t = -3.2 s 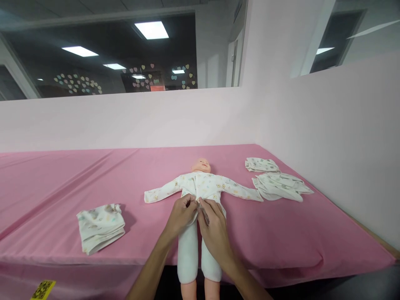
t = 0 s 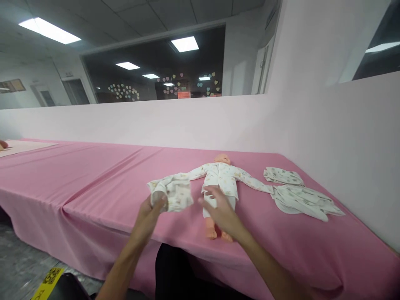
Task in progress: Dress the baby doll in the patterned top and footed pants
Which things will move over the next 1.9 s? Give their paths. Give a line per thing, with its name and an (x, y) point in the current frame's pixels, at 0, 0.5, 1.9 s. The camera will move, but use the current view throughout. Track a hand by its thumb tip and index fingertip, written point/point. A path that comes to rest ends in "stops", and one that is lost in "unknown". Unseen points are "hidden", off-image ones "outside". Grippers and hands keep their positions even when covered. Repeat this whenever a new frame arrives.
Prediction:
white patterned baby pants: (172, 193) (200, 227) (215, 262)
left hand: (166, 197)/(168, 195) (163, 197)/(161, 190) (213, 208)/(211, 214)
right hand: (205, 199)/(205, 189) (220, 203)/(219, 195) (219, 210)/(221, 218)

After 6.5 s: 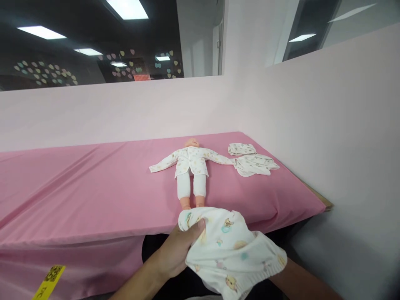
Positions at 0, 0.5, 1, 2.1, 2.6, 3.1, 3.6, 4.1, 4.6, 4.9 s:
baby doll: (192, 170) (192, 170) (192, 170) (192, 170) (187, 169) (186, 164) (188, 164) stops
white patterned baby pants: (228, 250) (219, 248) (198, 254) (179, 223) (179, 224) (186, 215) (183, 212) (184, 210) (181, 206) (181, 206)
left hand: (204, 217)/(218, 216) (223, 284)/(233, 270) (188, 239)/(190, 261) (171, 193)/(175, 186) (170, 190)/(173, 182) (175, 194)/(177, 188) (180, 198)/(176, 192) (179, 201)/(179, 202) (173, 197)/(168, 191) (169, 193)/(165, 189)

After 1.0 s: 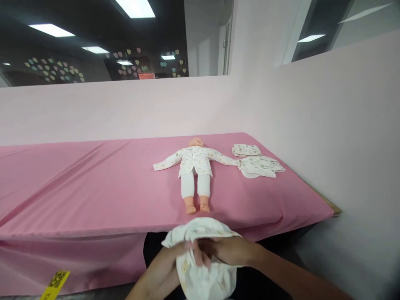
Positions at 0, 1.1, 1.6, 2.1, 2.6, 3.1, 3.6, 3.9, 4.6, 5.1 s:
white patterned baby pants: (203, 254) (183, 222) (184, 224) (191, 214) (188, 211) (188, 209) (186, 205) (186, 205) (193, 180) (199, 190)
left hand: (194, 239)/(196, 261) (177, 191)/(181, 184) (176, 188)/(178, 181) (180, 192)/(183, 187) (185, 197)/(182, 191) (184, 200)/(184, 201) (178, 196)/(173, 190) (174, 191)/(170, 187) (176, 204)/(173, 204) (202, 168)/(197, 169)
right hand: (196, 245)/(192, 259) (182, 189)/(178, 189) (180, 209)/(178, 209) unknown

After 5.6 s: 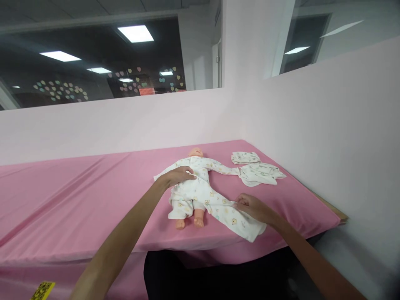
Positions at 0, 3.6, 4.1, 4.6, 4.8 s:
right hand: (234, 202)/(239, 206) (221, 210)/(212, 203) unknown

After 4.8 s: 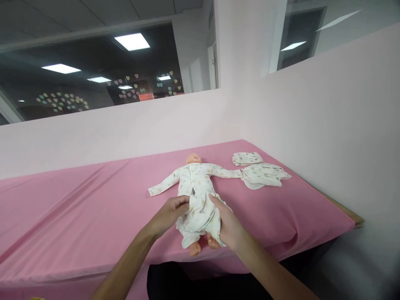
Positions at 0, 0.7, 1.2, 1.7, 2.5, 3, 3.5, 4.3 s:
white patterned baby pants: (201, 217) (193, 234) (201, 240) (216, 236) (213, 224) (214, 223) (215, 225) (211, 223)
left hand: (191, 205)/(197, 207) (202, 200)/(212, 203) (211, 215)/(223, 212) (215, 219)/(220, 216) (225, 248)/(224, 221) (211, 230)/(218, 232) (211, 217)/(210, 226) (202, 224)/(208, 223)
right hand: (208, 194)/(200, 200) (193, 213)/(197, 213) (207, 227)/(205, 223) (232, 217)/(226, 211) (222, 211)/(215, 214) (220, 215)/(219, 211) (213, 227)/(217, 229) (214, 237)/(214, 231)

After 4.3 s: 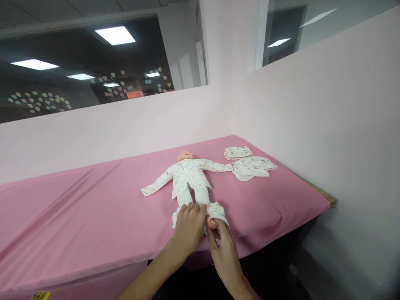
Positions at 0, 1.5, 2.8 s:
white patterned baby pants: (205, 215) (195, 214) (197, 210)
white patterned baby top: (189, 175) (189, 175) (188, 164)
left hand: (196, 216)/(202, 215) (182, 198)/(182, 202) (175, 170)/(175, 175)
right hand: (208, 226)/(207, 221) (197, 205)/(200, 204) (203, 164)/(202, 168)

